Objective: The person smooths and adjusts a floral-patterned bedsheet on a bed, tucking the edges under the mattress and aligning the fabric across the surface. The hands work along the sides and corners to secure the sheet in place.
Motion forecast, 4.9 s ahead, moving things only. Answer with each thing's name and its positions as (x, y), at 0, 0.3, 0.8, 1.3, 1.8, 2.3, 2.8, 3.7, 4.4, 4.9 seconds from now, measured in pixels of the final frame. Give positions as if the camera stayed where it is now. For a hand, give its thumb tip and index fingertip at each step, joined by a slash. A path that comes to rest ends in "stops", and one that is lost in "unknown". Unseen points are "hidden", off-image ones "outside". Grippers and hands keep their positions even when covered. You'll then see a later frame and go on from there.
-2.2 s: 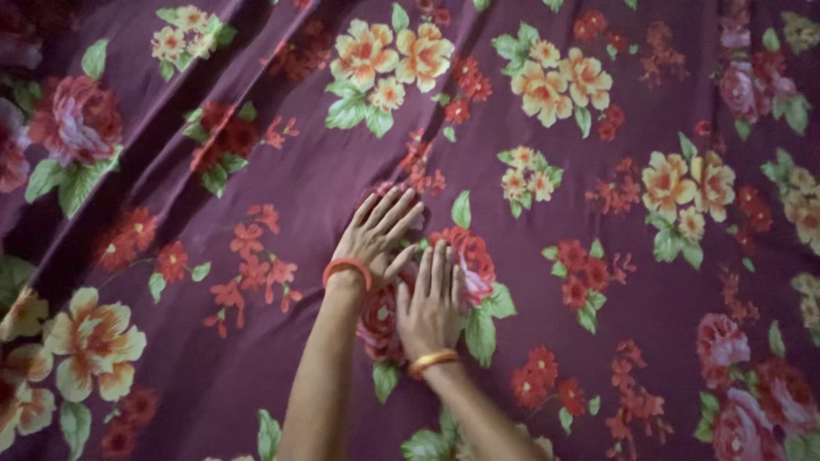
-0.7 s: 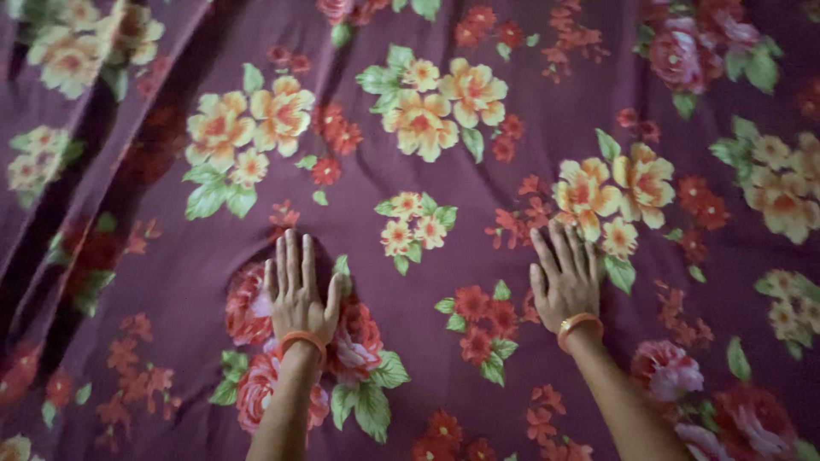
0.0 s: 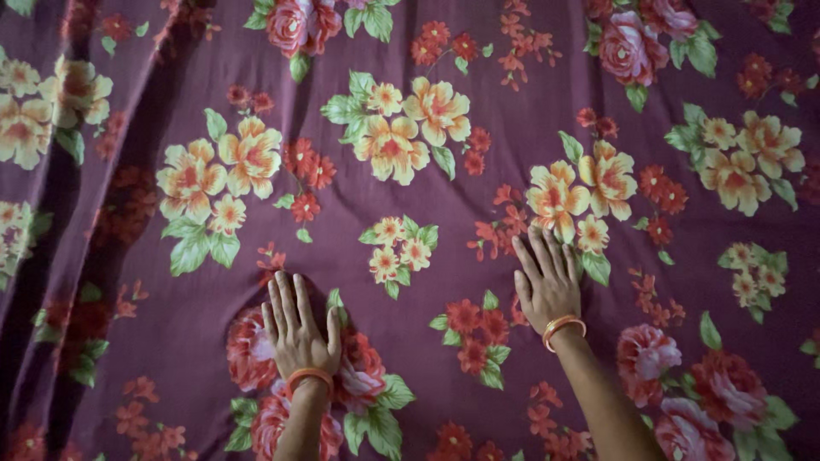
purple floral bedsheet: (410, 230) (413, 234) (490, 270) (477, 290) (478, 290) (475, 302) (407, 324) (496, 276) (527, 225) (535, 186)
left hand: (331, 307)/(292, 276) (332, 318)/(291, 287) (367, 264)/(332, 240) (486, 289)/(480, 243) (479, 324)/(468, 284) (327, 268)/(301, 243) (476, 331)/(473, 290) (484, 343)/(487, 306) (589, 306)/(601, 265) (592, 293)/(605, 255)
right hand: (519, 273)/(518, 236) (519, 277)/(517, 241) (528, 287)/(540, 251) (659, 266)/(684, 247) (649, 305)/(694, 290) (599, 344)/(644, 325) (526, 352)/(563, 324) (656, 361)/(668, 327) (662, 353)/(676, 320) (663, 345)/(679, 310)

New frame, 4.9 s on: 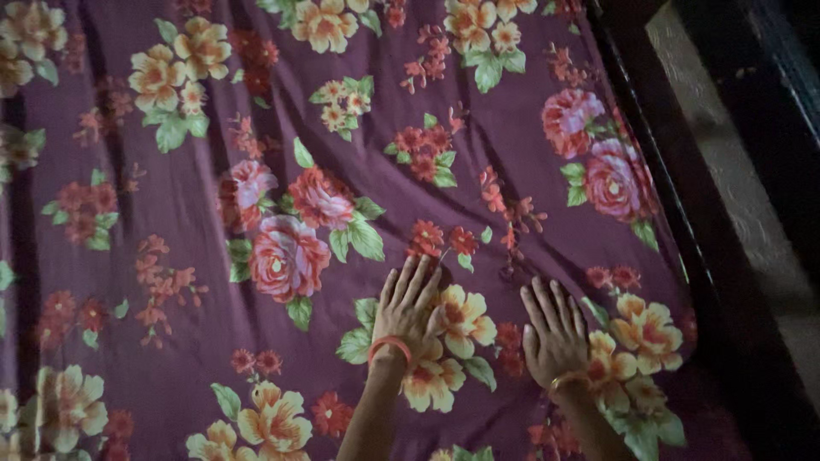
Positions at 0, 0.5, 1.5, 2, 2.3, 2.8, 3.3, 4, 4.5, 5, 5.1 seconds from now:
purple floral bedsheet: (340, 230) (344, 251) (338, 261) (341, 253) (339, 257) (338, 240) (348, 231) (384, 279) (373, 267) (381, 229) (380, 230)
left hand: (440, 304)/(434, 263) (442, 322)/(426, 276) (491, 333)/(465, 256) (483, 347)/(465, 256) (487, 344)/(466, 252) (473, 322)/(470, 249) (479, 325)/(478, 257) (493, 300)/(479, 230) (635, 292)/(648, 271) (593, 287)/(625, 276) (593, 281)/(624, 270)
right hand: (528, 325)/(527, 285) (523, 333)/(524, 292) (552, 262)/(600, 209) (579, 248)/(620, 217) (548, 255)/(612, 207) (554, 266)/(618, 210) (574, 277)/(617, 231) (598, 308)/(633, 280) (611, 318)/(637, 285) (628, 335)/(641, 305) (629, 338)/(643, 308)

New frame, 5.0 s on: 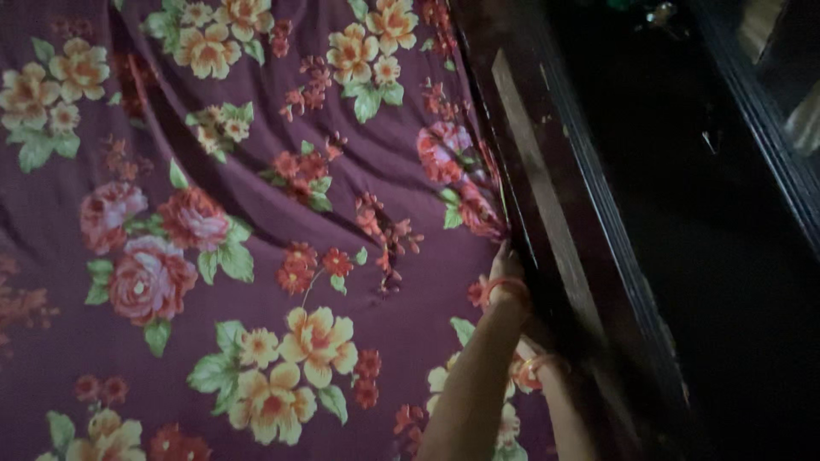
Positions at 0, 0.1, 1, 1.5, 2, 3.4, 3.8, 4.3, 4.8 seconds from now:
purple floral bedsheet: (256, 230) (256, 231) (174, 230) (185, 211) (197, 202) (205, 193) (206, 188) (199, 186) (265, 146)
left hand: (481, 274)/(513, 261) (481, 268)/(512, 256) (286, 201)/(258, 163) (280, 199)/(253, 164) (317, 238)/(280, 185) (330, 232)/(293, 170) (330, 235)/(297, 171) (338, 237)/(305, 174) (392, 235)/(368, 168)
right hand: (498, 315)/(516, 286) (501, 318)/(519, 288) (373, 199)/(381, 155) (394, 169)/(431, 139) (426, 189)/(446, 156) (435, 201)/(465, 199) (437, 201)/(468, 214) (350, 193)/(369, 171) (466, 163)/(475, 126)

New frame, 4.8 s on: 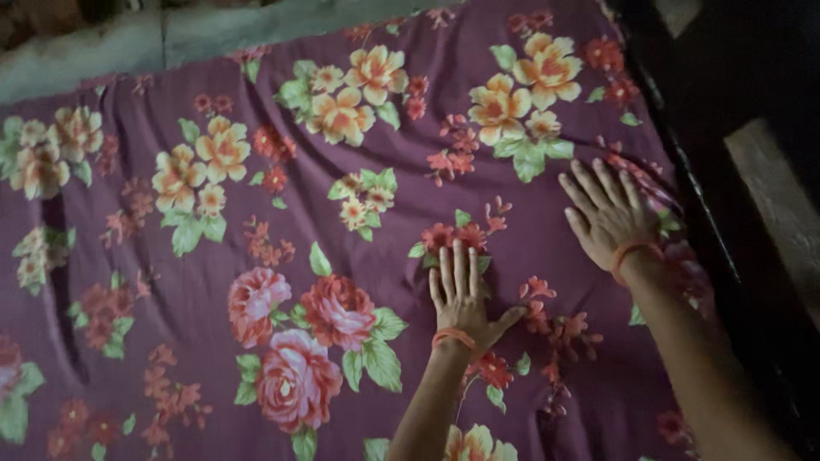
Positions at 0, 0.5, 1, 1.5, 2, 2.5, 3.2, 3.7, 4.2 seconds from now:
purple floral bedsheet: (352, 262) (407, 218) (421, 204) (408, 174) (413, 175) (420, 162) (421, 167) (416, 175) (427, 183)
left hand: (522, 311)/(467, 250) (474, 201)/(469, 159) (470, 183)/(467, 143) (473, 178)/(467, 139) (480, 180)/(470, 138) (496, 155)/(491, 118) (539, 109)/(524, 74) (551, 116)/(530, 70) (555, 119)/(531, 77)
right hand: (569, 214)/(565, 176) (603, 204)/(596, 166) (603, 201)/(597, 163) (563, 214)/(552, 182) (593, 98)/(584, 67) (592, 68)/(584, 37) (566, 67)/(596, 22) (569, 76)/(604, 25) (540, 181)/(542, 148)

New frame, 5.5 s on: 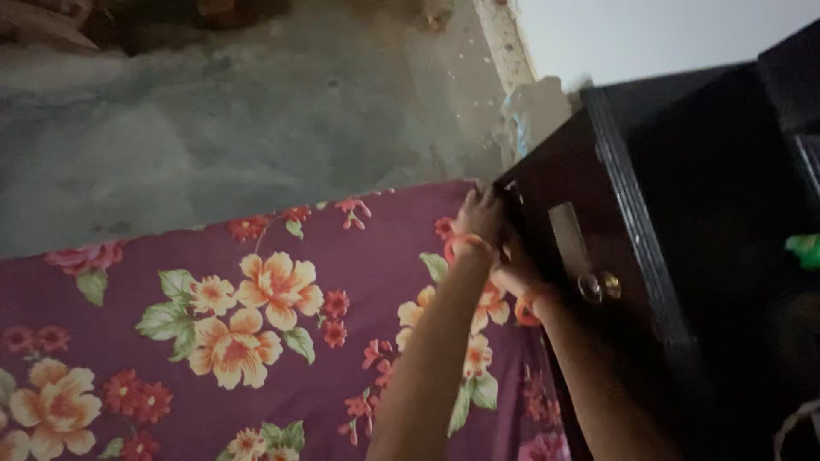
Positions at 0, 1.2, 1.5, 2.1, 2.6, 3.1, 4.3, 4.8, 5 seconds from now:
purple floral bedsheet: (288, 339) (294, 330) (249, 359) (163, 443) outside outside outside outside outside
left hand: (489, 221)/(501, 198) (491, 204)/(490, 172) (437, 273)/(422, 233) (382, 385)/(352, 335) (304, 374)/(248, 311) outside/(302, 432) outside outside outside
right hand: (493, 256)/(503, 228) (489, 207)/(511, 166) (485, 209)/(507, 155) (481, 351)/(531, 296) (431, 361)/(497, 265) (471, 311)/(504, 252) outside outside outside

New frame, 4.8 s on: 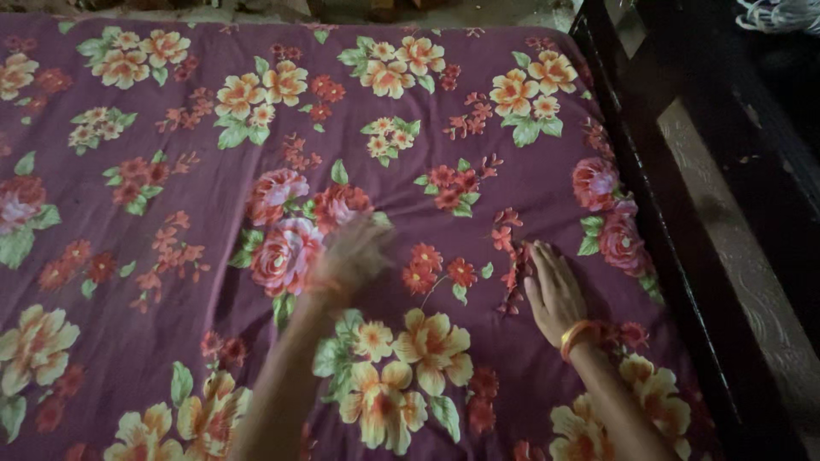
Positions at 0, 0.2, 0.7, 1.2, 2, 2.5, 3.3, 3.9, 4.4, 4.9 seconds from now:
purple floral bedsheet: (327, 243) (332, 242) (340, 244) (323, 252) (328, 238) (367, 201) (431, 181) (539, 164) (602, 151) (640, 146)
left hand: (368, 262)/(378, 248) (354, 250)/(347, 234) (415, 294)/(418, 265) (415, 356)/(420, 325) (512, 292)/(518, 261) (422, 208)/(415, 176) (490, 178)/(480, 146) (622, 140)/(606, 109) (674, 104)/(669, 74) (702, 64)/(685, 58)
right hand: (521, 280)/(528, 247) (520, 278)/(531, 245) (545, 267)/(547, 242) (548, 260)/(547, 238) (546, 268)/(542, 245) (609, 244)/(659, 233) (651, 204)/(709, 181) (752, 167)/(809, 141) outside outside

